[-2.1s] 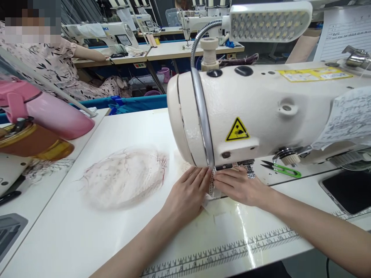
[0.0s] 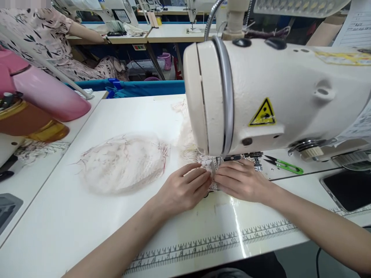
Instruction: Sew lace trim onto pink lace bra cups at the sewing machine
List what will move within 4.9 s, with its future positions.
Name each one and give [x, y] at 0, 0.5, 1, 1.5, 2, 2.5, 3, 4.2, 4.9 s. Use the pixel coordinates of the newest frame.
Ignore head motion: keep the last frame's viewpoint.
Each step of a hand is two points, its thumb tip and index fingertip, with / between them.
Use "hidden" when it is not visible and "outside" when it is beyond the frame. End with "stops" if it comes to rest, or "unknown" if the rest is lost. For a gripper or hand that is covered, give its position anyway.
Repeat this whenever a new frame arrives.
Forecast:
pink lace bra cup: [203, 167] [200, 166] [210, 175] [215, 174] [219, 177] [194, 155] [192, 154] [185, 149] [183, 146]
left hand: [210, 184]/[213, 184] [211, 186]/[213, 186] [206, 185]/[216, 166] [210, 183]/[218, 165] [212, 184]/[221, 164] [212, 181]/[220, 174] [208, 175]/[213, 171] [212, 173]/[218, 161] [213, 172]/[217, 162]
right hand: [222, 180]/[216, 179] [219, 188]/[217, 192] [219, 187]/[217, 189] [227, 178]/[220, 184] [228, 172]/[226, 175] [233, 169]/[225, 175] [224, 173]/[217, 176] [231, 166]/[218, 162] [224, 172]/[219, 164]

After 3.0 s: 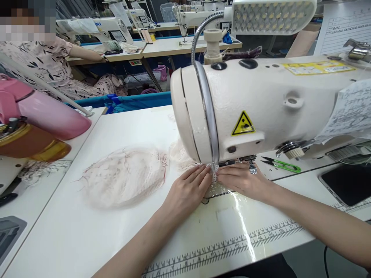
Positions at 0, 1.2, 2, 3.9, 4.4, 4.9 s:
pink lace bra cup: [188, 162] [182, 158] [180, 156] [183, 161] stops
pink lace bra cup: [124, 177] [124, 177] [124, 177] [129, 173] [132, 177] [168, 234]
left hand: [207, 181]/[212, 176] [212, 179]/[216, 167] [212, 178]/[216, 167] [149, 172]/[149, 175] [99, 171]/[104, 169] [173, 177]/[173, 175]
right hand: [224, 178]/[217, 181] [229, 171]/[216, 168] [223, 177]/[218, 169] unknown

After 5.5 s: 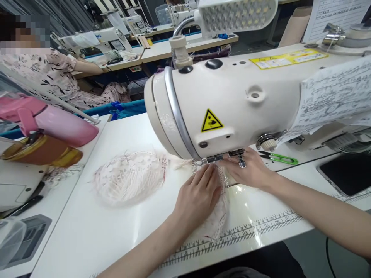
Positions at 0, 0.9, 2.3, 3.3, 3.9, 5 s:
pink lace bra cup: [213, 208] [207, 204] [209, 203] [208, 180] [202, 178] [199, 175]
left hand: [220, 186]/[219, 171] [217, 185]/[216, 166] [217, 182]/[216, 165] [207, 205]/[209, 188] [206, 189]/[213, 190] [209, 189]/[218, 178]

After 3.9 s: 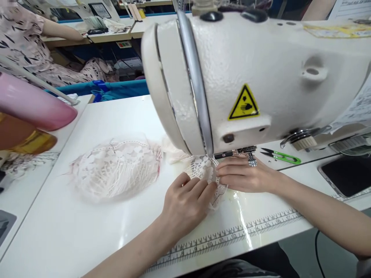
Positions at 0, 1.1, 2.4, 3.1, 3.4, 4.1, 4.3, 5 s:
pink lace bra cup: [206, 175] [200, 171] [199, 168] [200, 169] [196, 167] [187, 160] [185, 158] [183, 158]
left hand: [207, 187]/[215, 188] [210, 187]/[220, 175] [201, 179]/[210, 172] [210, 178]/[217, 163] [211, 177]/[217, 162] [203, 177]/[210, 170] [205, 178]/[213, 170] [208, 178]/[214, 162]
right hand: [224, 181]/[223, 183] [228, 173]/[222, 173] [223, 169]/[216, 173] [228, 165]/[221, 166] [233, 161]/[221, 164] [221, 171]/[213, 174] [221, 170]/[213, 174] [227, 166]/[221, 173]

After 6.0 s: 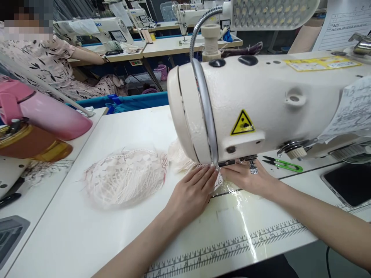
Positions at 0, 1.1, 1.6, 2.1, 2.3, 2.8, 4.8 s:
pink lace bra cup: [183, 161] [180, 155] [180, 157] [179, 157] [178, 158] [178, 159] [179, 142]
pink lace bra cup: [126, 178] [126, 178] [126, 178] [126, 178] [126, 178] [126, 178] [131, 172]
left hand: [212, 187]/[221, 173] [207, 181]/[213, 168] [211, 181]/[217, 168] [211, 180]/[218, 170] [212, 184]/[220, 171] [211, 183]/[217, 172] [128, 185]/[151, 179]
right hand: [235, 168]/[223, 169] [229, 173]/[218, 176] [238, 168]/[220, 170] [237, 166]/[220, 166] [229, 173]/[221, 169] [221, 180]/[219, 168] [229, 168]/[227, 166]

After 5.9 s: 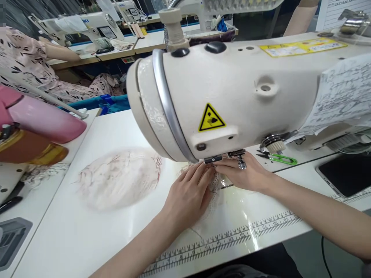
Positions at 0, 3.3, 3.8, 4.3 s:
pink lace bra cup: [211, 199] [201, 190] [205, 191] [208, 189]
left hand: [208, 186]/[214, 169] [194, 186]/[212, 168] [202, 187]/[213, 166] [204, 184]/[214, 166]

